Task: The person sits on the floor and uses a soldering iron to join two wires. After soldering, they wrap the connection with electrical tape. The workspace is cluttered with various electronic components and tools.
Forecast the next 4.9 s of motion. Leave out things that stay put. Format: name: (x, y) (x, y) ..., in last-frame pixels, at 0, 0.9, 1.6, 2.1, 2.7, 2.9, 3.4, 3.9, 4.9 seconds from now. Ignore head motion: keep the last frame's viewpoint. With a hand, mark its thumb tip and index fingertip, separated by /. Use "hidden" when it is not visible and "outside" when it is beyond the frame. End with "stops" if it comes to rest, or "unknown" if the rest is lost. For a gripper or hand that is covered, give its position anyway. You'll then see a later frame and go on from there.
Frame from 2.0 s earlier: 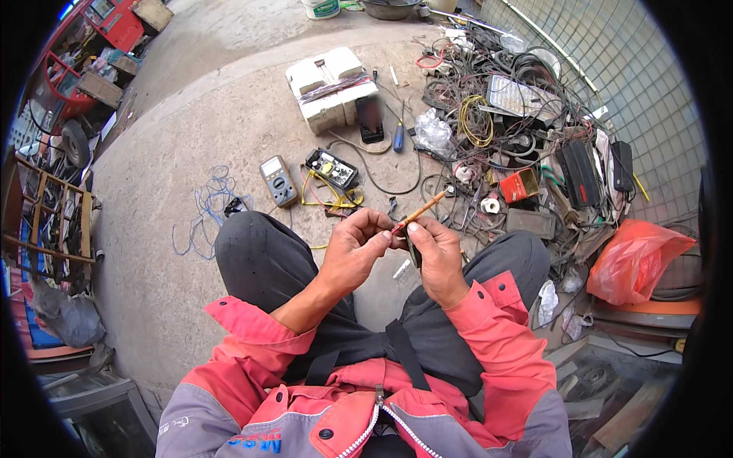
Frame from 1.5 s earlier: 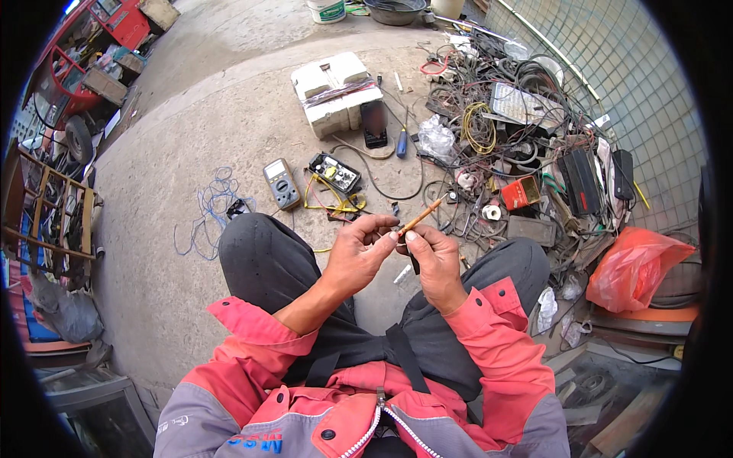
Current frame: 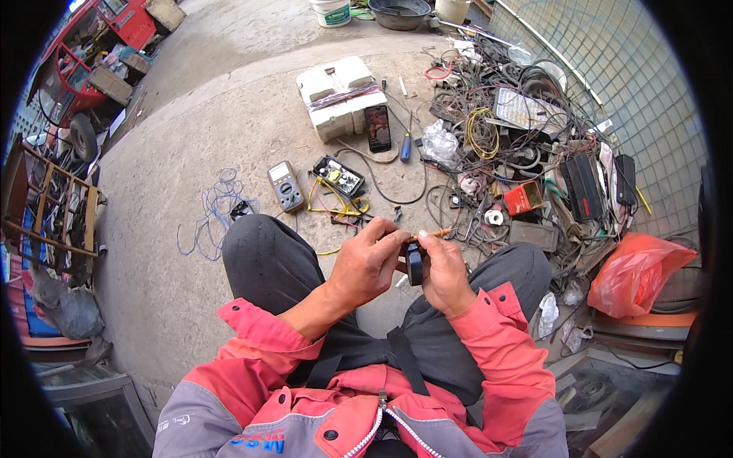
black electrical tape roll: (413, 264) (408, 265) (384, 229) (385, 233) (386, 234) (392, 234) (400, 232) (398, 261) (405, 262)
orange test probe with wire lead: (435, 235) (433, 235) (428, 238) (427, 242) (426, 246) (427, 243) (432, 241) (430, 242) (437, 237)
left hand: (397, 250)/(405, 236) (397, 258)/(407, 238) (386, 231)/(392, 237) (385, 232)/(389, 242) (385, 233)/(388, 244) (385, 231)/(383, 231) (401, 249)/(403, 237) (398, 249)/(401, 240) (394, 260)/(405, 239)
right hand: (428, 231)/(410, 238) (423, 235)/(408, 240) (412, 243)/(402, 246) (412, 245)/(402, 245) (412, 246)/(406, 245) (413, 245)/(407, 245) (419, 240)/(412, 242) (413, 243)/(407, 240) (422, 241)/(414, 240)

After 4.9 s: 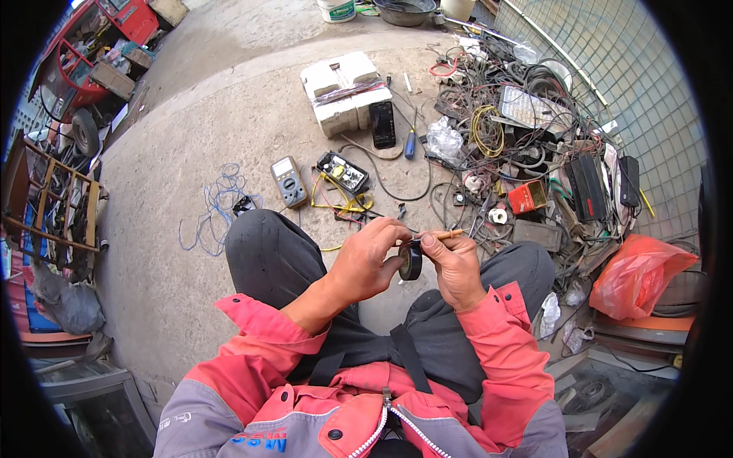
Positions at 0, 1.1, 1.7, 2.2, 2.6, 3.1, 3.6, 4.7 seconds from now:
black electrical tape roll: (410, 260) (388, 228) (386, 228) (400, 230) (406, 236) (404, 256) (405, 263) (406, 253)
left hand: (399, 258)/(410, 237) (390, 225)/(390, 226) (385, 233)/(390, 232) (386, 224)/(382, 210) (405, 247)/(407, 230) (408, 254)/(410, 240) (403, 246)/(403, 240) (405, 242)/(409, 231)

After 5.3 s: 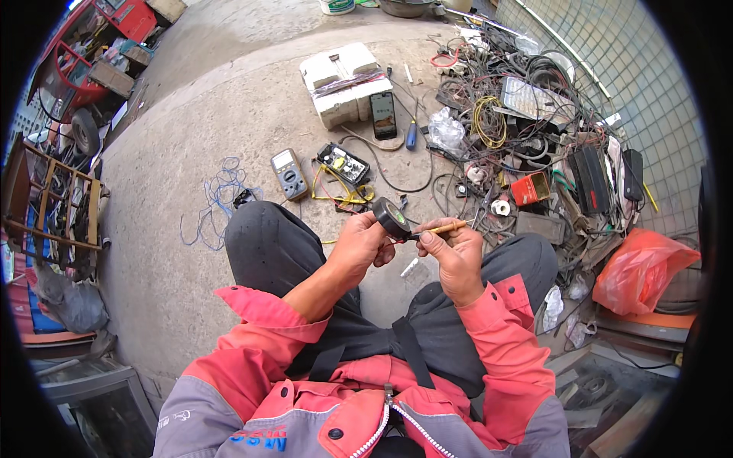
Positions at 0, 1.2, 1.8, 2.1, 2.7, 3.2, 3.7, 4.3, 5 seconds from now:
black electrical tape roll: (391, 219) (404, 230) (408, 253) (411, 257) (418, 260) (407, 244) (395, 223) (410, 238) (411, 245)
left hand: (395, 219)/(398, 231) (409, 241)/(411, 226) (407, 238)/(408, 230) (407, 238)/(408, 231) (410, 253)/(415, 233) (401, 237)/(408, 224) (396, 224)/(402, 224) (408, 237)/(408, 228) (403, 234)/(401, 230)

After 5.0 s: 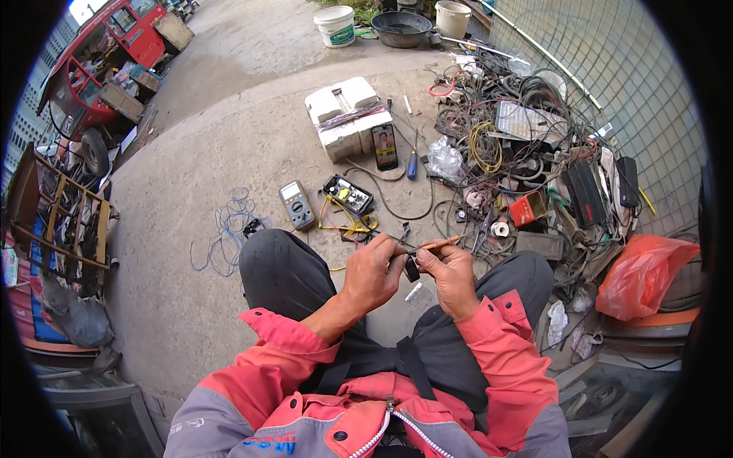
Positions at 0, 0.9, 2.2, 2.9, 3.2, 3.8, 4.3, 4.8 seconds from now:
black electrical tape roll: (411, 268) (409, 271) (409, 232) (409, 233) (404, 239) (402, 239) (405, 248) (406, 258)
orange test probe with wire lead: (436, 244) (430, 230) (435, 241) (441, 248) (442, 249) (441, 251) (440, 255) (443, 248)
right hand: (421, 251)/(419, 249) (413, 263)/(403, 260) (421, 261)/(412, 245) (429, 246)/(426, 263) (427, 248)/(425, 262) (423, 252)/(418, 262) (422, 255)/(417, 260) (430, 246)/(427, 256)

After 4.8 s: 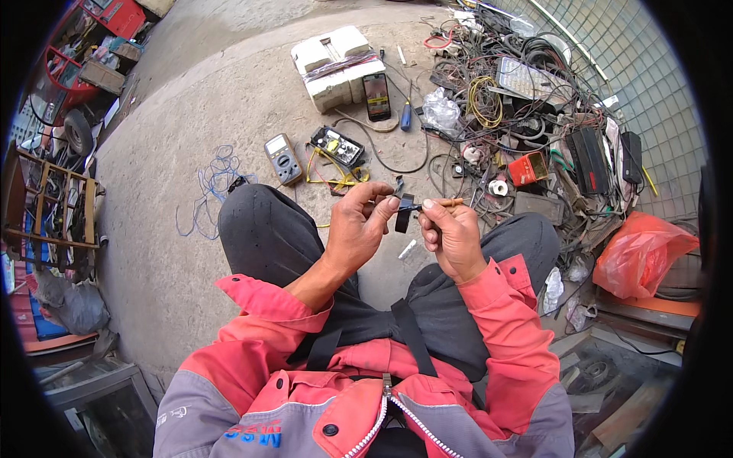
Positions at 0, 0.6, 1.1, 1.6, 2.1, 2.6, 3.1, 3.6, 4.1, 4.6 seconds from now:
black electrical tape roll: (403, 214) (405, 226) (404, 233) (413, 231) (416, 212) (414, 191) (408, 186) (407, 187) (402, 198) (410, 222)
orange test probe with wire lead: (443, 204) (431, 199) (428, 201) (432, 197) (429, 207) (425, 217) (437, 196) (440, 203) stops
left hand: (401, 204)/(395, 199) (395, 211)/(395, 206) (389, 207)/(387, 205) (392, 209)/(399, 208) (393, 213)/(401, 204) (401, 213)/(400, 209) (401, 211)/(399, 214) (400, 207)/(399, 215) (405, 215)/(404, 198) (403, 215)/(406, 201)
right hand: (429, 201)/(426, 212) (412, 212)/(410, 219) (403, 225)/(406, 235) (425, 211)/(418, 230) (434, 210)/(424, 210) (433, 218)/(417, 191) (427, 200)/(418, 211) stops

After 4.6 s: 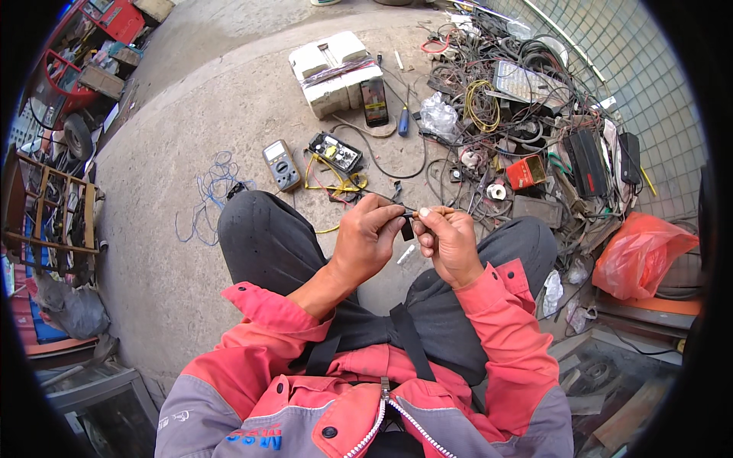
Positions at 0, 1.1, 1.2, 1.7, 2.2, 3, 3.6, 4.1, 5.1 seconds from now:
left hand: (400, 221)/(402, 207) (399, 223)/(402, 213) (401, 224)/(402, 211) (405, 228)/(405, 213) (400, 227)/(400, 220) (403, 226)/(404, 217) (399, 224)/(400, 214) (405, 230)/(405, 216) (404, 238)/(414, 213)

